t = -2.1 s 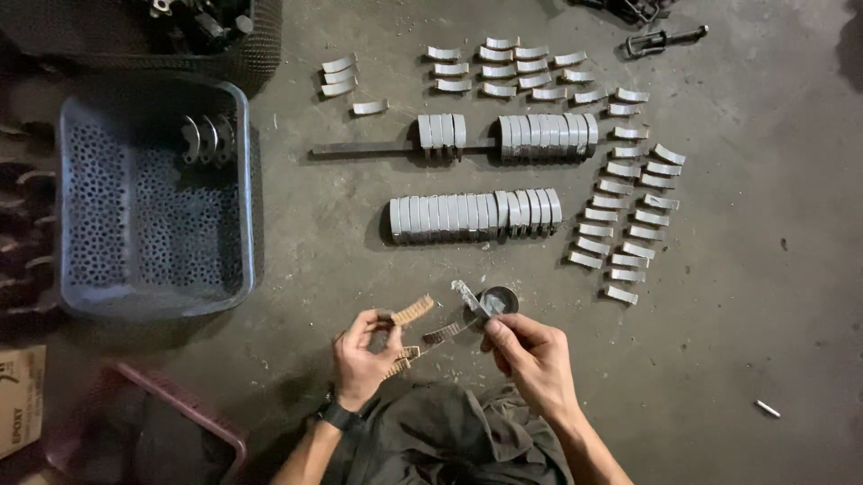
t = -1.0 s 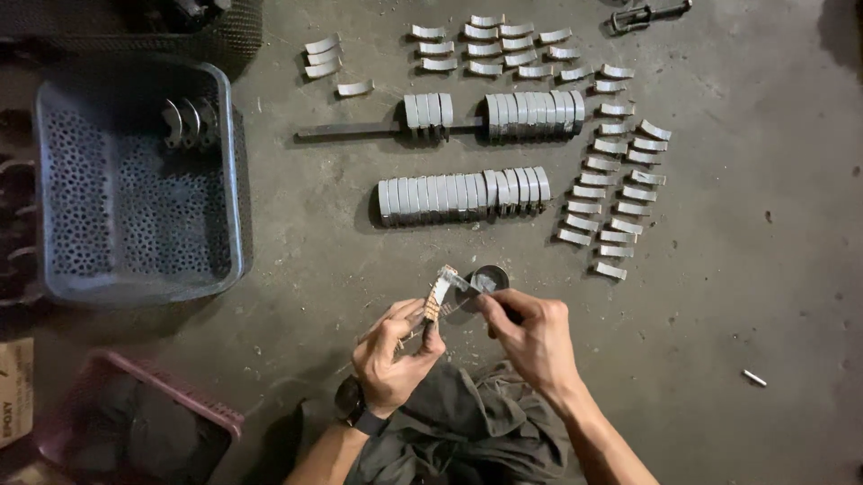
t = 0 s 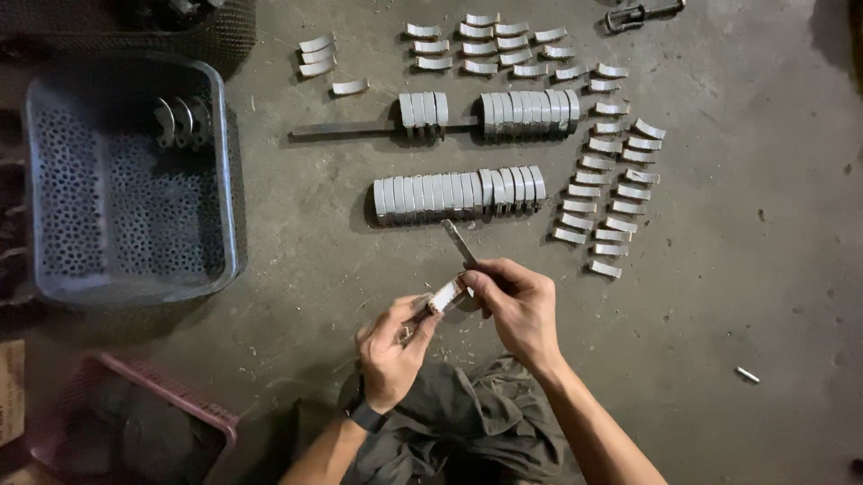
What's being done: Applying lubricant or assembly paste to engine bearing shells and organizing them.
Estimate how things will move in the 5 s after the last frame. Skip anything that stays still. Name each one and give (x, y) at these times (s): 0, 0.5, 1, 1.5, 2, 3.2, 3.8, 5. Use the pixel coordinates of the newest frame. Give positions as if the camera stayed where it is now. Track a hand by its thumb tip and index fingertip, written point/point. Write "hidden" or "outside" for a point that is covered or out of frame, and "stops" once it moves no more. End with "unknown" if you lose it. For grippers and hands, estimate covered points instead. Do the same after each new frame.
flat metal paste spatula: (464, 249) (448, 294) (474, 281) (483, 268) (473, 282) (518, 291) (532, 273) (504, 274)
small round cup of grey paste: (486, 281) (486, 281) (486, 281) (486, 281) (486, 281) (486, 281) (486, 278) (463, 243)
curved bearing shell: (446, 295) (429, 274) (419, 270) (407, 270) (433, 285) (422, 11) stops
left hand: (434, 316)/(424, 297) (420, 303)/(402, 299) (412, 299)/(400, 294) (402, 300)/(390, 293) (431, 309)/(409, 306) (387, 17)/(383, 5) (490, 310)/(475, 252) (461, 271)/(438, 220)
right hand: (474, 275)/(469, 265) (463, 301)/(458, 318) (489, 299)/(486, 287) (495, 291)/(493, 277) (484, 293)/(480, 288) (531, 301)/(526, 308) (541, 286)/(546, 281) (515, 283)/(508, 286)

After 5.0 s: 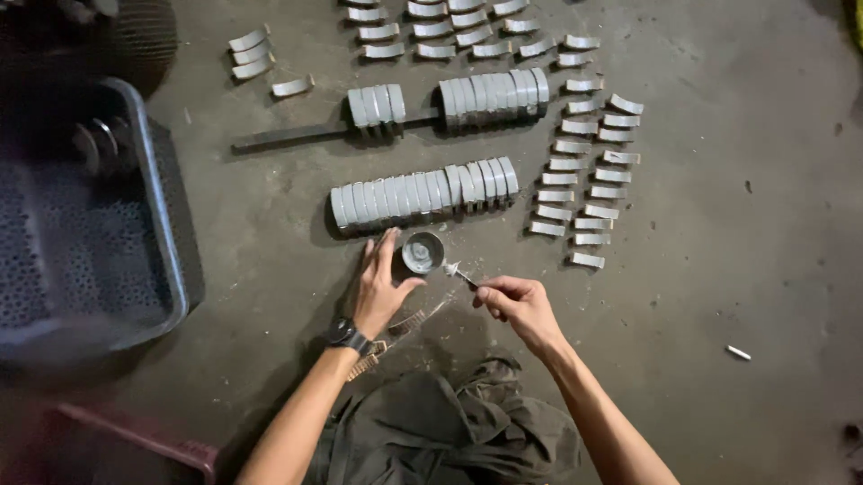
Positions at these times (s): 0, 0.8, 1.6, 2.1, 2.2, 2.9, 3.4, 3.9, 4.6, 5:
flat metal paste spatula: (468, 282) (459, 286) (413, 318) (418, 315) (426, 308) (409, 291) (422, 303) (414, 326) (483, 274) (471, 292)
curved bearing shell: (406, 322) (324, 306) (358, 331) (365, 341) (368, 338) (389, 356) (364, 323) (356, 318) (318, 237) (321, 42)
left hand: (424, 280)/(392, 229) (327, 304)/(326, 283) (369, 354)/(339, 362) (381, 356)/(355, 357) (381, 355)/(355, 357) (390, 347)/(382, 309) (369, 341)/(350, 332) (368, 338)/(346, 337) (319, 266)/(307, 251) (309, 45)/(303, 41)
right hand: (479, 291)/(474, 294) (470, 303)/(461, 304) (427, 329)/(423, 338) (428, 327)/(431, 323) (437, 317)/(438, 314) (412, 318)/(407, 301) (440, 316)/(429, 318) (433, 333)/(428, 329) (495, 289)/(492, 288) (482, 300)/(479, 303)

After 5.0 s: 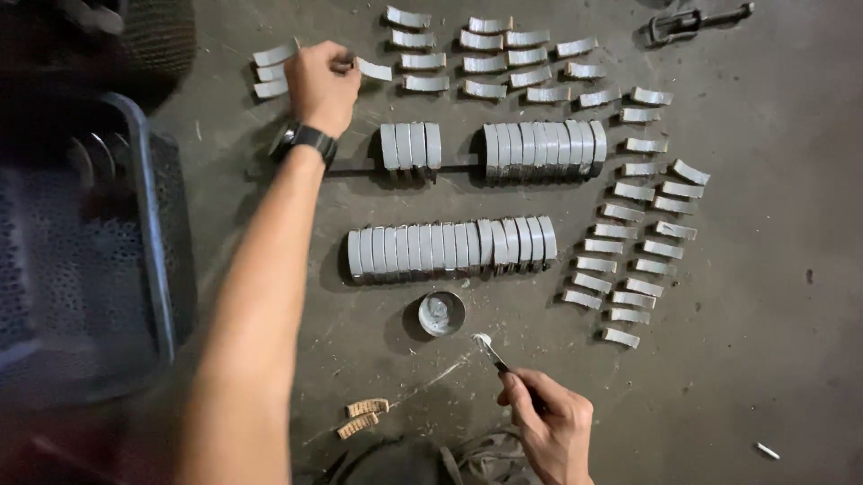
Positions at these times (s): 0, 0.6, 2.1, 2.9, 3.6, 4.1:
flat metal paste spatula: (500, 365) (488, 373) (428, 418) (392, 399) (413, 407) (430, 423)
curved bearing shell: (372, 69) (362, 85) stops
curved bearing shell: (367, 407) (367, 407) (379, 446) (396, 474) (393, 419) (385, 433)
left hand: (356, 61)/(350, 56) (327, 348)/(315, 327) (383, 452)/(351, 469) (390, 417)/(415, 389) (387, 437)/(357, 439) (385, 445)/(353, 457)
right hand: (512, 378)/(508, 378) (499, 386)/(496, 378) (440, 438)/(441, 424) (418, 432)/(410, 409) (437, 426)/(428, 434) (440, 443)/(441, 427)

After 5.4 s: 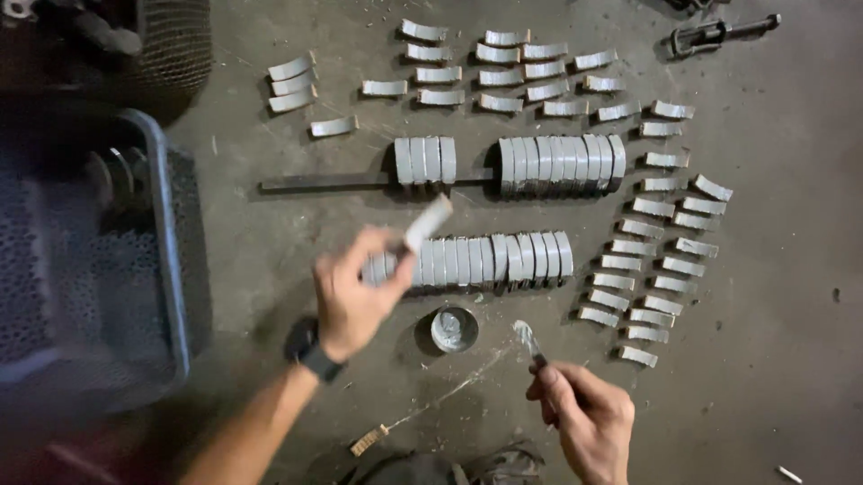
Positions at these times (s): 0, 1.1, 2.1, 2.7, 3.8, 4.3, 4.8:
flat metal paste spatula: (537, 356) (473, 379) (506, 311) (507, 383) (468, 404) (471, 405) (429, 443)
curved bearing shell: (427, 222) (436, 392) (474, 288) (355, 80) (384, 68) stops
curved bearing shell: (368, 439) (368, 439) (368, 439) (368, 439) (376, 439) (353, 437) (391, 479)
left hand: (408, 256)/(399, 239) (430, 420)/(408, 425) (451, 312)/(443, 296) (334, 88)/(326, 77) (380, 438)/(374, 414) (345, 416)/(351, 388) (397, 477)/(364, 482)
right hand: (548, 372)/(538, 371) (484, 395)/(482, 388) (518, 331)/(523, 311) (516, 400)/(512, 390) (474, 421)/(475, 403) (486, 432)/(480, 420) (451, 468)/(440, 474)

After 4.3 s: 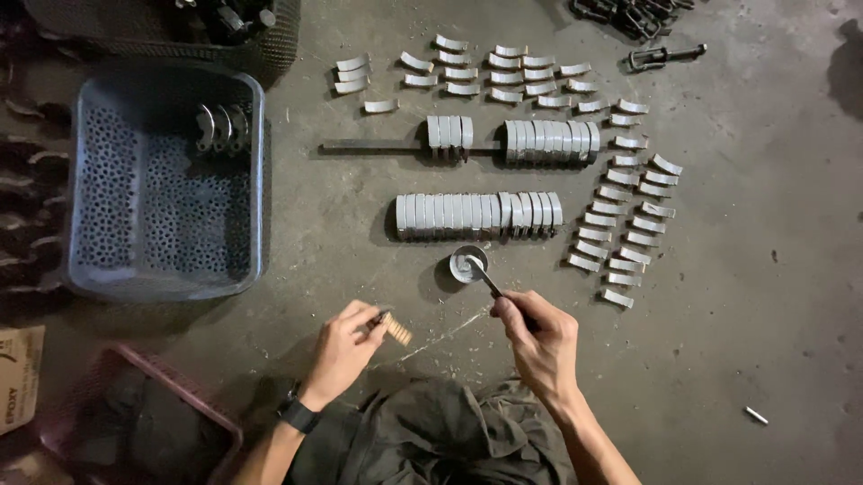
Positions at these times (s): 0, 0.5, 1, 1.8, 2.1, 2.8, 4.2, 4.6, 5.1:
flat metal paste spatula: (491, 286) (459, 314) (470, 321) (452, 294) (480, 268) (487, 303) (511, 334) (511, 333) (546, 209)
curved bearing shell: (417, 62) (417, 62) (417, 62) (417, 62) (417, 62) (417, 62) (417, 62) (427, 88) (442, 124)
curved bearing shell: (395, 327) (443, 296) (448, 301) (452, 347) (468, 316) (439, 293) (421, 33) stops
left hand: (382, 329)/(386, 309) (438, 325)/(415, 325) (442, 328)/(418, 330) (442, 317)/(459, 303) (450, 339)/(442, 316) (429, 323)/(409, 317) (381, 44)/(379, 29) (412, 82)/(414, 79) (421, 111)/(421, 116)
right hand: (503, 303)/(497, 300) (477, 329)/(468, 340) (484, 333)/(483, 328) (468, 319)/(459, 303) (487, 294)/(481, 285) (503, 317)/(496, 314) (522, 341)/(517, 352) (521, 340)/(516, 349) (541, 226)/(534, 221)

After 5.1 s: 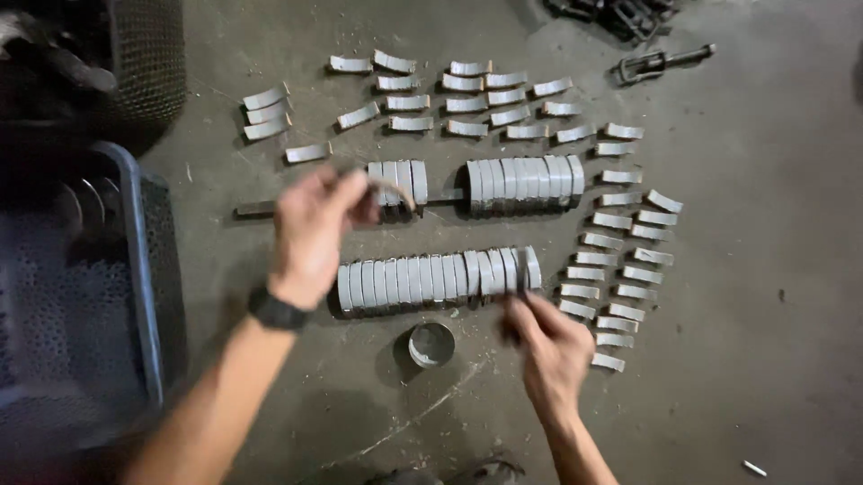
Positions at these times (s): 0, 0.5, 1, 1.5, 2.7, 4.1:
flat metal paste spatula: (523, 280) (460, 273) (464, 298) (438, 369) (507, 358) (522, 342)
curved bearing shell: (388, 190) (430, 309) (433, 344) (408, 373) (342, 88) (363, 86)
bunch of four grey curved shoes: (399, 182) (399, 182) (399, 182) (399, 182) (399, 182) (356, 169)
left hand: (356, 182)/(358, 184) (402, 316)/(408, 308) (405, 374)/(401, 352) (398, 403)/(372, 401) (331, 88)/(320, 91) (369, 171)/(304, 127)
right hand: (517, 304)/(509, 293) (465, 303)/(457, 291) (473, 319)/(459, 309) (452, 383)/(447, 400) (518, 372)/(502, 381) (531, 355)/(516, 359)

